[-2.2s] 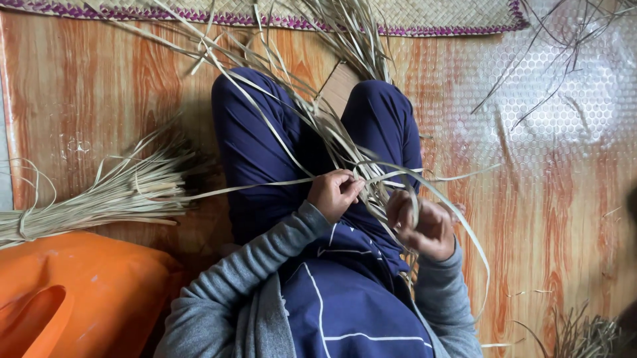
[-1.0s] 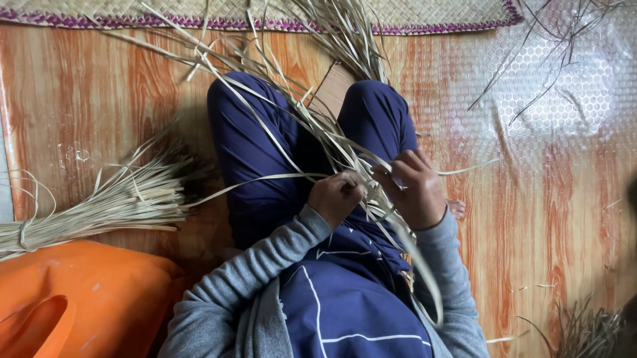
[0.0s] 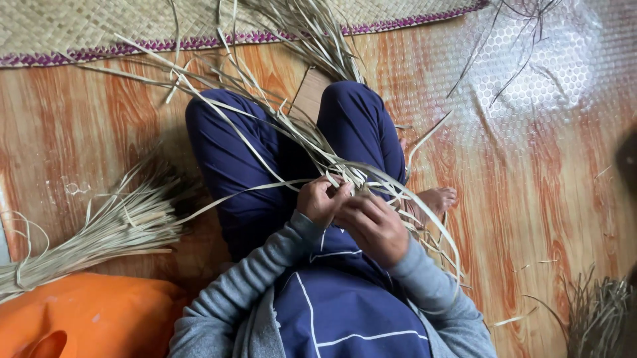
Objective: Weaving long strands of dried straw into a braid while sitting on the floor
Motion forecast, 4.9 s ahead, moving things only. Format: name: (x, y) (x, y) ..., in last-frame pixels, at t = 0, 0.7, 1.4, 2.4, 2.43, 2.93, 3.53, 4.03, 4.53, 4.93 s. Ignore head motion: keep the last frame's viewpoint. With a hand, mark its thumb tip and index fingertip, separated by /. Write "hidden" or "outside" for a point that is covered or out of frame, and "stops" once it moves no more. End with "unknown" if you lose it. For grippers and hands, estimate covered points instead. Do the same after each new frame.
left hand: (351, 182)/(343, 185) (333, 121)/(326, 124) (324, 173)/(313, 171) (344, 186)/(335, 187) (344, 187)/(336, 186) (273, 65)/(270, 74) (179, 22)/(178, 25) (370, 187)/(375, 184) (204, 36)/(214, 27) (284, 124)/(293, 127)
right hand: (339, 218)/(339, 212) (358, 209)/(354, 199) (362, 208)/(359, 199) (408, 254)/(428, 209) (404, 249)/(426, 198) (363, 207)/(358, 185) (370, 224)/(379, 181) (385, 187)/(380, 183) (488, 176)/(507, 171) (385, 187)/(383, 180)

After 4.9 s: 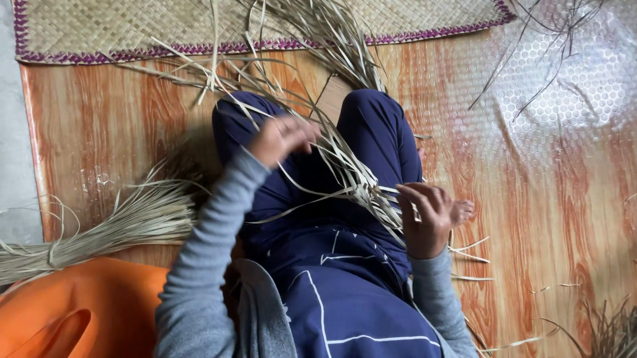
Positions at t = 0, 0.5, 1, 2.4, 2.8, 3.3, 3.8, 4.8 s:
left hand: (306, 126)/(314, 130) (354, 187)/(347, 192) (358, 190)/(356, 182) (355, 189)/(356, 188) (357, 188)/(356, 188) (353, 192)/(344, 182) (358, 193)/(357, 192) (350, 197)/(346, 197)
right hand: (401, 192)/(400, 185) (350, 181)/(347, 182) (350, 171)/(351, 163) (369, 182)/(370, 180) (351, 178)/(356, 176) (357, 191)/(361, 186) (372, 208)/(374, 206) (399, 200)/(406, 180)

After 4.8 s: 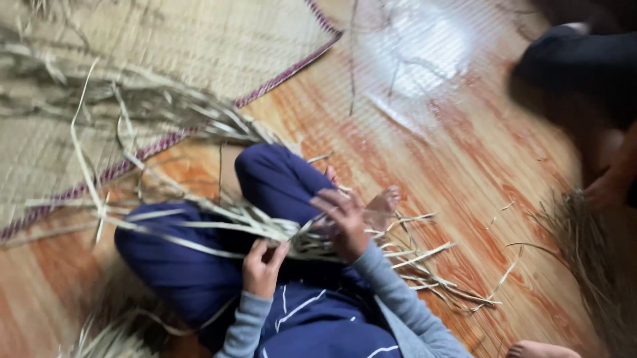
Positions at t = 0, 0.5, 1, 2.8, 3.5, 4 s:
single straw strand: hidden hidden hidden (479, 246) (352, 226) (365, 219)
left hand: (285, 244)/(283, 245) (281, 240)/(280, 241) (289, 248)/(282, 241) (321, 219)/(326, 219) (243, 259)/(244, 248) (301, 259)/(309, 253)
right hand: (321, 226)/(318, 205) (328, 278)/(328, 275) (344, 181)/(346, 180) unknown

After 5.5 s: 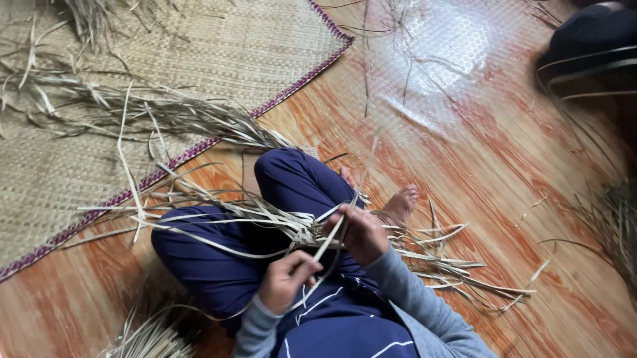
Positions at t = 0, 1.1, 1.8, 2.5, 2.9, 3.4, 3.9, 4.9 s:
single straw strand: (326, 245) (293, 241) (321, 221) (253, 232) (233, 247) (293, 248) (249, 278) (269, 230)
left hand: (311, 264)/(315, 270) (214, 260)/(218, 256) (289, 238)/(284, 235) (153, 262)/(153, 264) (75, 323)/(83, 319) (284, 264)/(284, 258) (309, 274)/(303, 278) (163, 283)/(161, 285)
right hand: (349, 211)/(340, 211) (387, 186)/(378, 181) (339, 227)/(338, 223) (350, 193)/(350, 196) (350, 189)/(351, 190) (310, 247)/(311, 249) (316, 258)/(320, 260) (445, 151)/(447, 150)

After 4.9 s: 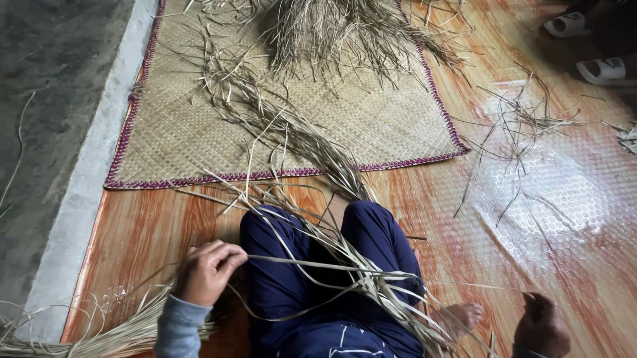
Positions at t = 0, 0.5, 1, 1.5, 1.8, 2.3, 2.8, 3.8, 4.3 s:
left hand: (245, 257)/(242, 258) (249, 128)/(235, 120) (381, 216)/(386, 212) (378, 213)/(383, 209) (381, 212)/(384, 210) stops
right hand: (528, 292)/(531, 292) (455, 237)/(454, 243) (393, 213)/(396, 215) (377, 230)/(375, 226) (378, 232)/(380, 232) (375, 227)/(378, 227) (387, 251)/(390, 250) (388, 252)/(392, 249) (412, 277)/(413, 277)

